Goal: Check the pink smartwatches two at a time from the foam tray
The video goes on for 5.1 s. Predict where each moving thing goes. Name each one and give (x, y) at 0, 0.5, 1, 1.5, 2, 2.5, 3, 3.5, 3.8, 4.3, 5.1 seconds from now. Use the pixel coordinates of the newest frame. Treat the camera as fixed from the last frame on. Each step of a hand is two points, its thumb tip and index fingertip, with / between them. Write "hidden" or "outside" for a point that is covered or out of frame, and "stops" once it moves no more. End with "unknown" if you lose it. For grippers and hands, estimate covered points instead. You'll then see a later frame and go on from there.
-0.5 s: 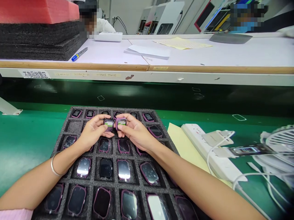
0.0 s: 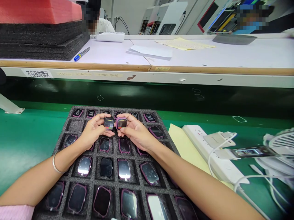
black smartwatch: (109, 123) (106, 123) (107, 123) (108, 123) (111, 80) hidden hidden hidden hidden hidden (111, 114)
pink smartwatch: (121, 123) (121, 124) (120, 123) (122, 123) (135, 82) hidden hidden hidden hidden hidden (133, 116)
left hand: (107, 130)/(110, 117) (107, 129)/(108, 117) (108, 129)/(108, 114) (110, 129)/(110, 112) (107, 78)/(112, 62) unknown
right hand: (119, 130)/(118, 117) (119, 128)/(118, 117) (120, 130)/(117, 116) (122, 130)/(119, 115) (140, 68)/(130, 67) unknown

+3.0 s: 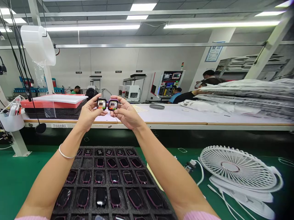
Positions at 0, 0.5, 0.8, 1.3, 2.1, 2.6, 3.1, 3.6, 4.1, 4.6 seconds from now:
black smartwatch: (102, 104) (103, 103) (102, 103) (101, 104) (103, 144) (104, 145) (104, 147) (102, 149) (104, 149) (101, 148)
pink smartwatch: (113, 105) (114, 103) (113, 103) (113, 105) (113, 145) (113, 146) (113, 147) (112, 149) (113, 149) (110, 149)
left hand: (105, 109)/(101, 94) (104, 111)/(103, 93) (103, 111)/(103, 92) (106, 110)/(102, 94) (107, 147)/(105, 137) (106, 148)/(106, 139) (105, 149)/(105, 140) (102, 150)/(102, 143) (103, 148)/(104, 142) (104, 153)/(101, 142)
right hand: (114, 112)/(111, 98) (115, 111)/(112, 97) (115, 111)/(112, 96) (114, 112)/(111, 98) (112, 147)/(110, 139) (113, 149)/(110, 141) (114, 153)/(110, 142) (113, 153)/(111, 145) (112, 150)/(111, 145) (109, 156)/(109, 143)

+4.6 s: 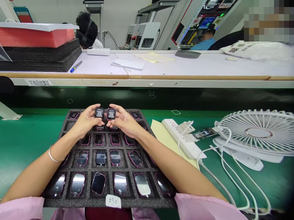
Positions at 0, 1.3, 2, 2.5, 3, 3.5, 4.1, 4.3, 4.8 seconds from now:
black smartwatch: (99, 113) (73, 126) stops
pink smartwatch: (100, 128) (101, 118) (98, 119) stops
pink smartwatch: hidden (112, 119) (107, 122) stops
left hand: (104, 119)/(100, 105) (105, 119)/(102, 119) (104, 122)/(102, 116) stops
right hand: (110, 123)/(110, 106) (111, 121)/(111, 119) (108, 125)/(105, 116) stops

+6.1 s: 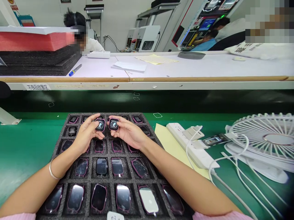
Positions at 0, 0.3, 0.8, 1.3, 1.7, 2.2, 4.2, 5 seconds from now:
pink smartwatch: (100, 125) (102, 125) (103, 126) (103, 127) (104, 128) (104, 129) (103, 159) (104, 122)
pink smartwatch: (113, 125) (114, 124) (115, 125) (114, 125) (115, 126) (116, 127) hidden (121, 121)
left hand: (100, 121)/(100, 115) (103, 127)/(101, 119) (104, 128)/(102, 121) (105, 129)/(102, 121) (105, 128)/(103, 122) (104, 129)/(104, 123) (110, 182)/(111, 133) (102, 117)/(104, 114)
right hand: (115, 123)/(110, 117) (113, 128)/(110, 118) (112, 127)/(111, 119) (112, 130)/(110, 120) (111, 130)/(111, 120) (112, 126)/(111, 121) unknown

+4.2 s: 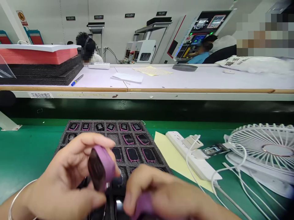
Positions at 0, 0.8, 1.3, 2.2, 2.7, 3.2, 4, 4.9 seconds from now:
pink smartwatch: (101, 167) (103, 130) (105, 130) (105, 130) (106, 130) (106, 130) (106, 130) (108, 133)
left hand: (108, 191)/(109, 142) (102, 125)/(104, 122) (103, 125)/(107, 121) (103, 125)/(107, 121) (102, 125)/(106, 120) (102, 125)/(106, 120) (109, 136)/(107, 120) (107, 136)/(109, 123)

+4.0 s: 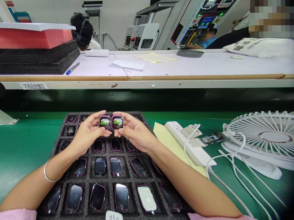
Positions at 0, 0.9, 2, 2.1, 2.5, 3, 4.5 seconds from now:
pink smartwatch: (105, 122) (106, 125) outside outside outside (102, 107) (101, 126)
pink smartwatch: (118, 122) (120, 123) outside outside outside (120, 106) (113, 126)
left hand: (108, 128)/(106, 112) (106, 128)/(108, 115) (112, 7)/outside outside (122, 4)/outside (109, 114)/(104, 91) (102, 129)/(101, 119)
right hand: (116, 130)/(114, 115) (116, 130)/(115, 116) (136, 9)/outside (139, 4)/outside (141, 3)/outside (120, 117)/(115, 94) (114, 131)/(111, 121)

